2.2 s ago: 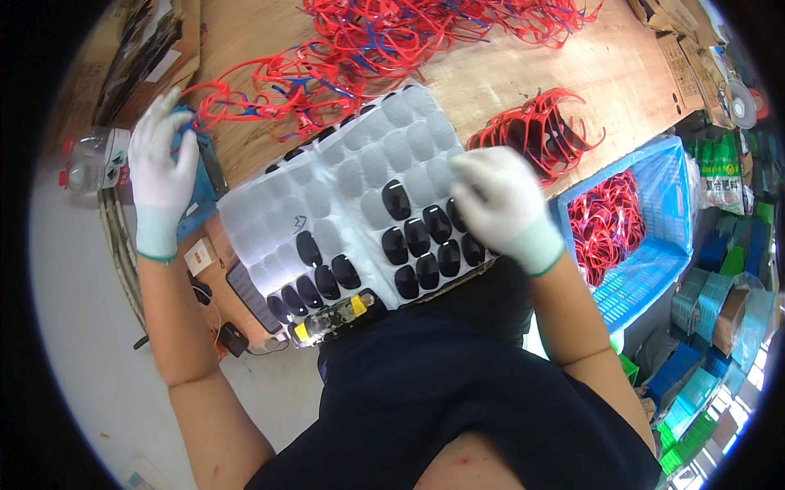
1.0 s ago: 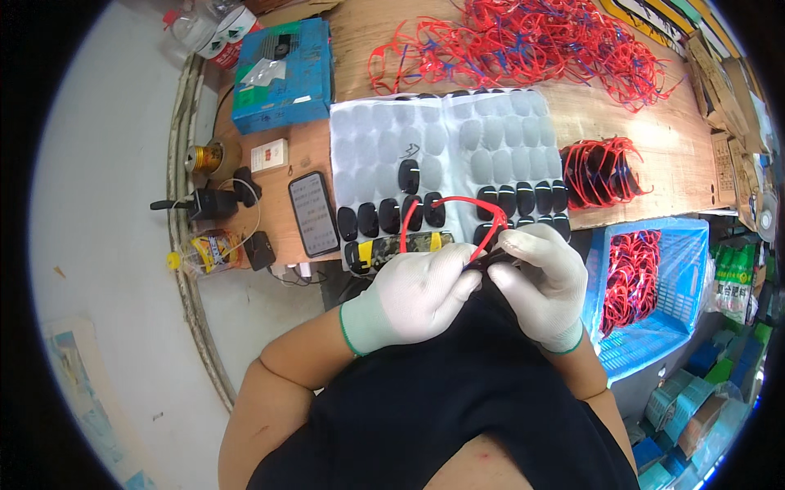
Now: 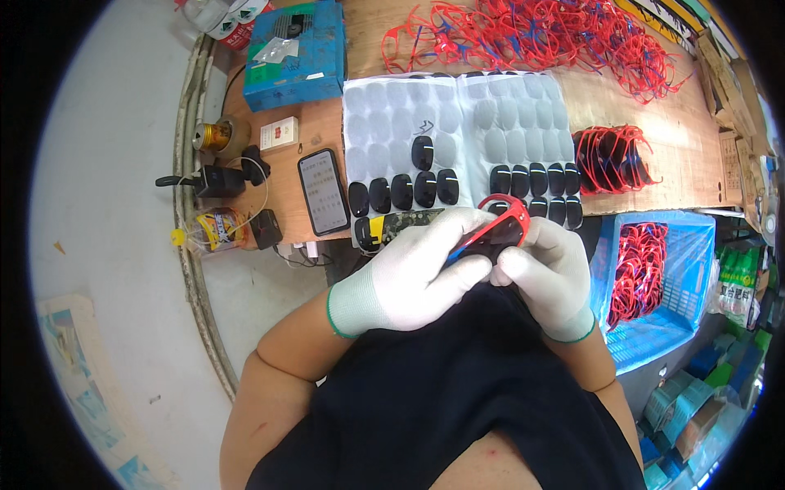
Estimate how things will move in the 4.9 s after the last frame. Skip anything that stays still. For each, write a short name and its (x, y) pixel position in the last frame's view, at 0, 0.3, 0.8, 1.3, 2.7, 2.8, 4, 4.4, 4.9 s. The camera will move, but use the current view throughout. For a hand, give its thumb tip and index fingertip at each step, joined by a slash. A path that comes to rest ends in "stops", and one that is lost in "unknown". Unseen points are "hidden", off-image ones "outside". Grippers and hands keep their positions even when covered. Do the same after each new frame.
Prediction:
red and blue sunglasses frame: (476, 240) (491, 236) (517, 277) (540, 214) (504, 233) (503, 232) (506, 214) (504, 233) (536, 217)
dark sunglass lens: (497, 238) (498, 241) (517, 249) (534, 255) hidden hidden hidden hidden hidden
dark sunglass lens: (422, 152) (422, 152) (422, 152) (415, 150) (497, 243) (498, 242) (492, 215) (486, 233) (514, 227)
left hand: (482, 256)/(494, 236) (485, 265)/(494, 231) (484, 305)/(495, 297) (422, 152)/(399, 141) (484, 229)/(504, 231) (484, 229)/(503, 230) (488, 234)/(487, 233) (480, 243)/(489, 235) (508, 227)/(510, 220)
right hand: (505, 252)/(498, 253) (498, 251)/(494, 273) (517, 301)/(525, 263) (518, 278)/(540, 193) (514, 259)/(491, 263) (513, 261)/(490, 263) (502, 243)/(505, 238) (500, 258)/(513, 259) (518, 250)/(543, 258)

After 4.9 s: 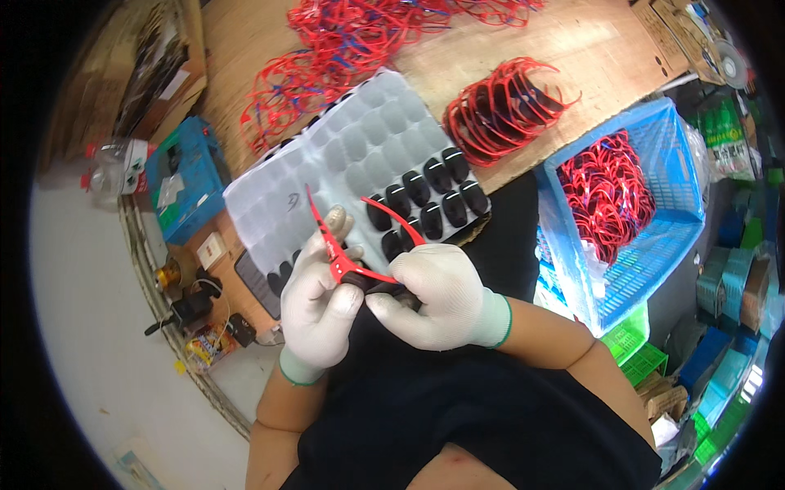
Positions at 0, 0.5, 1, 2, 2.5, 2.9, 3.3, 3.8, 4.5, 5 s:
red and blue sunglasses frame: (368, 272) (547, 71) (519, 88) (536, 92) stops
red and blue sunglasses frame: hidden hidden hidden (266, 125) (220, 184) (348, 265) (347, 293) (347, 313) (333, 316) (338, 318)
dark sunglass lens: (379, 213) (379, 213) (379, 213) (379, 213) (379, 213) (374, 245) (368, 293) (359, 319) (349, 315) (349, 322)
left hand: (354, 289)/(362, 275) (422, 211)/(431, 198) (500, 88)/(485, 85) (255, 152)/(257, 141) (218, 216)/(219, 200) (355, 297)/(357, 269) (367, 326)/(355, 303) (354, 348)/(356, 338) (322, 339)/(352, 340) (346, 357)/(342, 308)
right hand: (377, 302)/(409, 297) (536, 86)/(548, 75) (528, 98)/(527, 98) (574, 80)/(579, 77) (390, 223)/(387, 196) (382, 233)/(368, 223) (374, 310)/(363, 274) (364, 309)/(358, 316) (364, 297)/(353, 315) (352, 344)/(360, 346)

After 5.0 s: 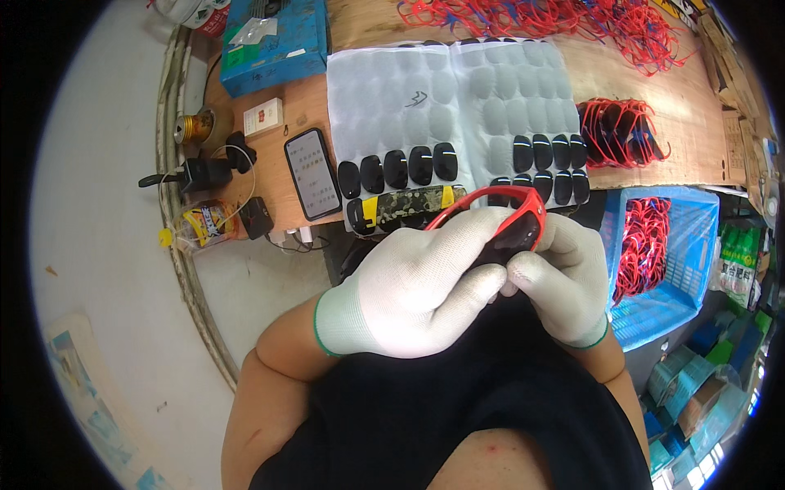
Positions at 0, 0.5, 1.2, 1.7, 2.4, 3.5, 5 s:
red and blue sunglasses frame: (503, 230) (527, 270) (560, 199) (522, 206) (515, 207) (511, 204) (644, 125)
dark sunglass lens: (512, 239) (533, 237) (556, 235) hidden hidden hidden hidden
dark sunglass lens: (445, 162) (445, 162) (442, 161) (503, 213) (507, 215) (503, 206) hidden
left hand: (492, 278)/(514, 221) (483, 303)/(530, 260) (447, 167)/(427, 146) (493, 202)/(487, 180) (493, 203)/(496, 206) (497, 229)/(494, 225) outside
right hand: (510, 265)/(509, 270) (510, 311)/(511, 293) (533, 259)/(552, 169) (507, 249)/(505, 219) (524, 243)/(513, 236) (512, 240)/(512, 237) (648, 129)/(643, 128)

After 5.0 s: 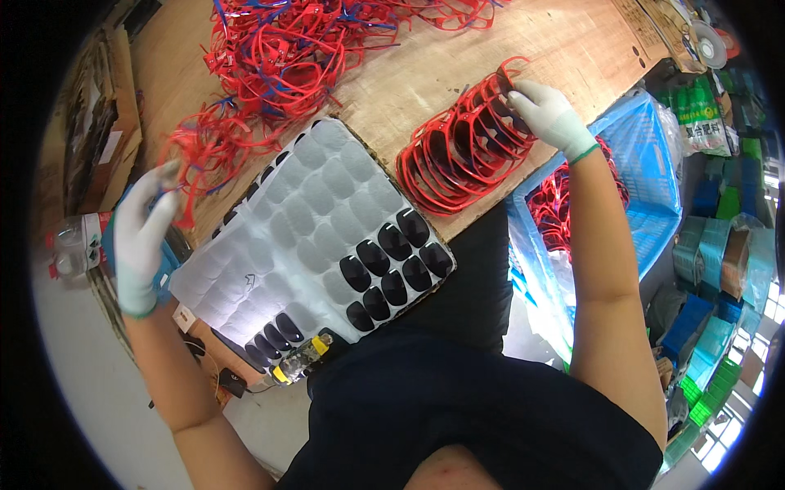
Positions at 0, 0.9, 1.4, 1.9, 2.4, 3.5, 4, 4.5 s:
red and blue sunglasses frame: (509, 92) (500, 96) (482, 108) (499, 100) (504, 108) stops
red and blue sunglasses frame: hidden hidden hidden hidden (217, 156) (182, 284) (316, 387) (335, 415)
dark sunglass lens: (355, 273) (355, 273) (355, 273) (355, 273) (355, 273) (357, 343) (328, 406) (340, 429)
left hand: (168, 194)/(173, 180) (484, 119)/(464, 98) (464, 93)/(449, 89) (230, 171)/(227, 159) (211, 174)/(206, 177) (185, 292)/(181, 264) (330, 399)/(332, 380) (345, 436)/(350, 421)
right hand: (514, 97)/(511, 95) (507, 94)/(507, 98) (487, 107)/(488, 106) (512, 90)/(512, 88) (480, 203)/(477, 188) (371, 339)/(370, 335) (348, 398)/(330, 381) (355, 418)/(341, 400)

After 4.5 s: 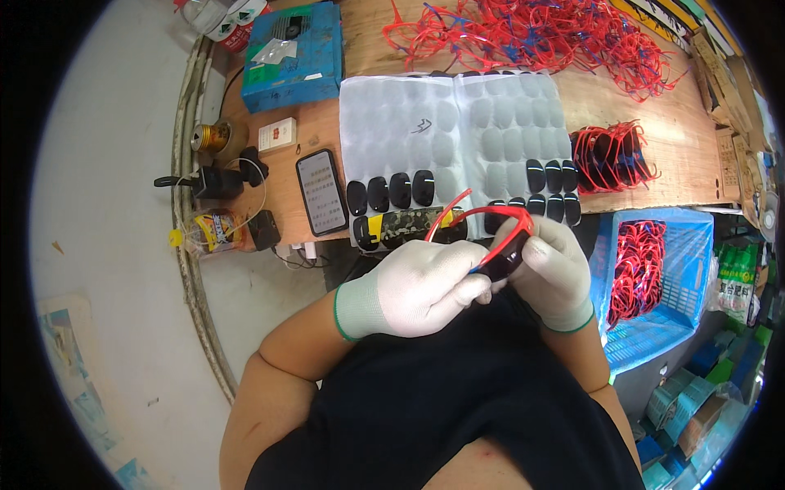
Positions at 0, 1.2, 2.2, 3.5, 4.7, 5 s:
red and blue sunglasses frame: (491, 251) (473, 247) (497, 252) (501, 220) (496, 237) (496, 235)
dark sunglass lens: (503, 258) (489, 250) (503, 262) (498, 263) hidden hidden
dark sunglass lens: (357, 198) (357, 198) (357, 198) (328, 183) (475, 240) (477, 244)
left hand: (483, 282)/(490, 273) (469, 279)/(470, 280) (477, 286)/(498, 259) (340, 184)/(345, 176) (336, 211)/(340, 199) (338, 204)/(339, 184)
right hand: (533, 248)/(504, 239) (499, 271)/(494, 273) (498, 275)/(489, 287) (492, 286)/(509, 188) (485, 272)/(492, 257) (479, 275)/(488, 260)

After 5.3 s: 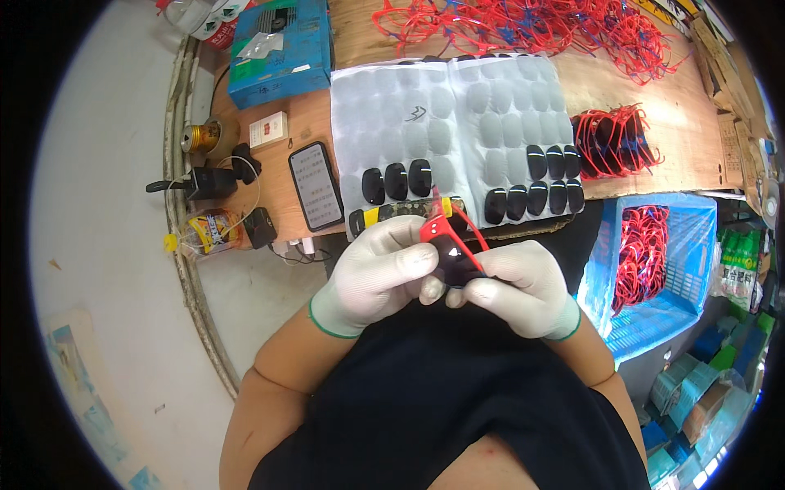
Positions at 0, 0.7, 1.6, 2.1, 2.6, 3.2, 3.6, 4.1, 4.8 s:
red and blue sunglasses frame: (456, 247) (431, 244) (502, 211) (502, 222) (499, 224) (640, 134) stops
red and blue sunglasses frame: hidden hidden hidden hidden hidden (398, 26) (375, 8) (414, 146) (474, 220)
dark sunglass lens: (454, 260) (424, 262) (490, 211) (497, 231) (525, 224) hidden hidden hidden hidden
dark sunglass lens: (572, 162) (572, 162) (572, 162) (572, 162) (572, 162) (572, 162) (572, 162) (571, 161) (494, 221)
left hand: (426, 249)/(451, 246) (405, 235)/(421, 246) (480, 239)/(475, 232) (475, 244)/(487, 238) (496, 241)/(481, 237) (394, 42)/(386, 43) (363, 17)/outside (421, 188)/(419, 141) (472, 258)/(471, 239)
right hand: (470, 290)/(454, 288) (452, 273)/(454, 284) (495, 249)/(496, 229) (490, 257)/(511, 263) (503, 257)/(520, 252) (646, 128)/(643, 128) (648, 138)/(651, 132) (567, 162)/(577, 167) (505, 240)/(509, 205)

